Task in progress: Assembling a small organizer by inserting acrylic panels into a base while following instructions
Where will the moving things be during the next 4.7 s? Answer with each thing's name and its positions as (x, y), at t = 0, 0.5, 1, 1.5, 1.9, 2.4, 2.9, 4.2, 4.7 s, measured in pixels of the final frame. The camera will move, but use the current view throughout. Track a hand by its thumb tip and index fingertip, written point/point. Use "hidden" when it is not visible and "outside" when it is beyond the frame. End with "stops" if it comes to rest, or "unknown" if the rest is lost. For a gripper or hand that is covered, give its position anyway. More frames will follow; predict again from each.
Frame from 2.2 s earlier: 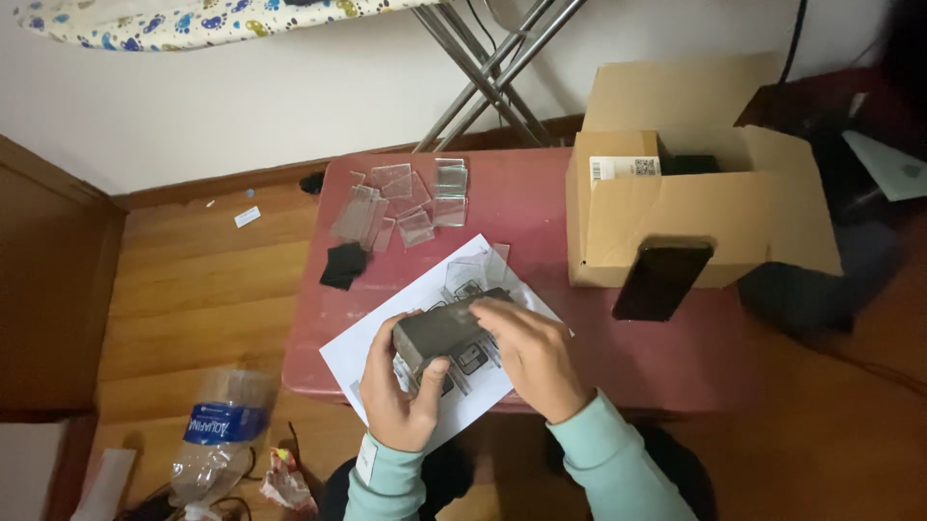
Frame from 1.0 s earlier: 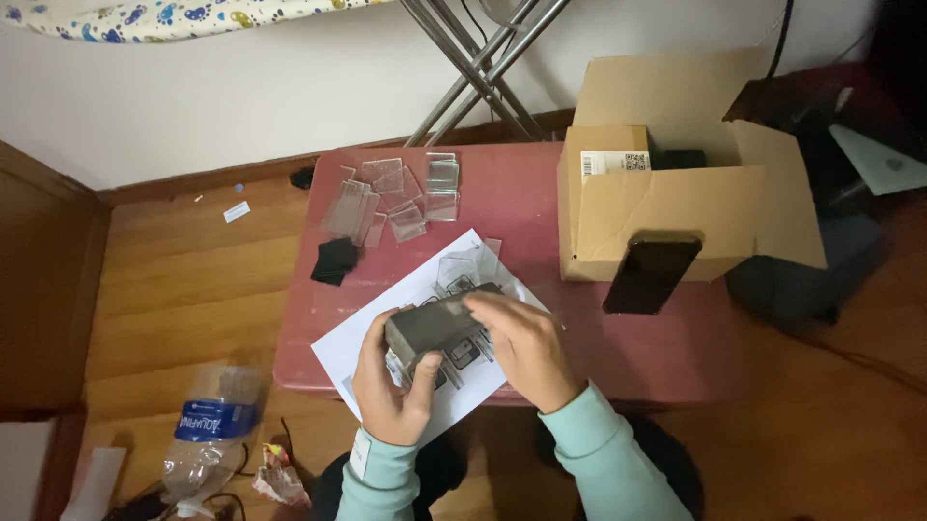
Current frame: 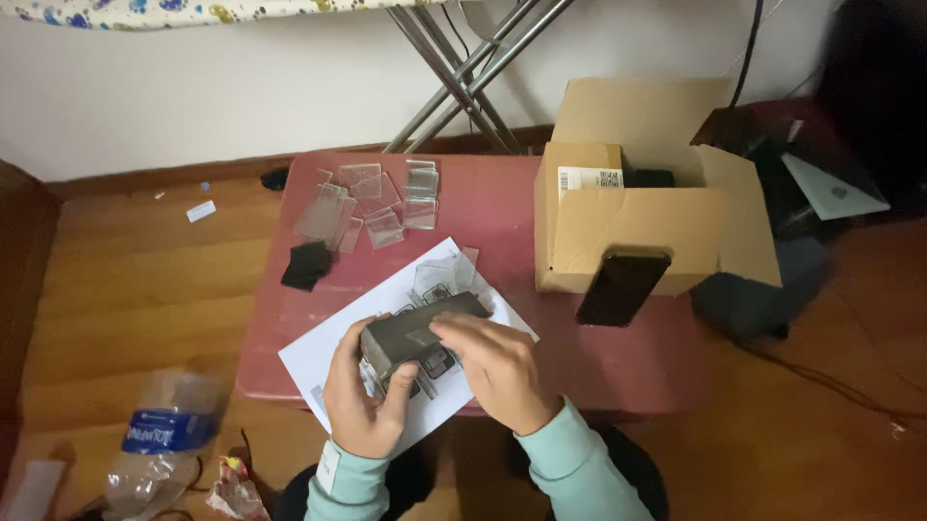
narrow clear acrylic panel: (432, 336) (504, 294) (507, 291) (499, 290) (498, 288) (509, 289) (504, 289) (449, 332) (450, 329)
right hand: (461, 345)/(439, 320) (524, 286)/(503, 281) (524, 284)/(505, 278) (515, 287)/(497, 282) (514, 282)/(496, 277) (501, 291)/(491, 293) (504, 288)/(487, 284) (450, 338)/(453, 316) (450, 348)/(447, 315)

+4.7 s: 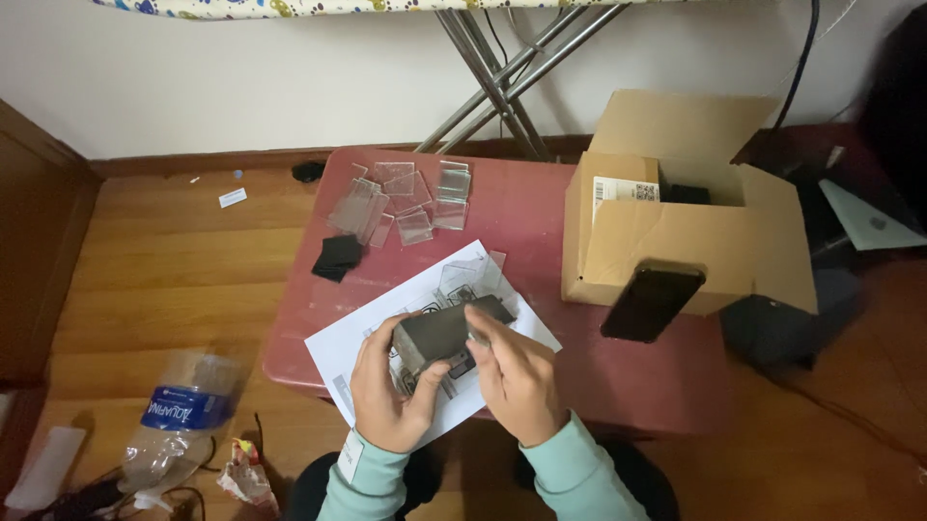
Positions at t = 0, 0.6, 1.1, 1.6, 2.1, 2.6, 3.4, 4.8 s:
narrow clear acrylic panel: (475, 329) (472, 336) (471, 341) (549, 303) (492, 317) (493, 315) (488, 315) (472, 327)
right hand: (473, 347)/(473, 314) (479, 349)/(470, 320) (476, 347)/(471, 320) (548, 306)/(538, 291) (493, 336)/(489, 307) (497, 337)/(490, 306) (489, 335)/(485, 307) (480, 340)/(477, 313)

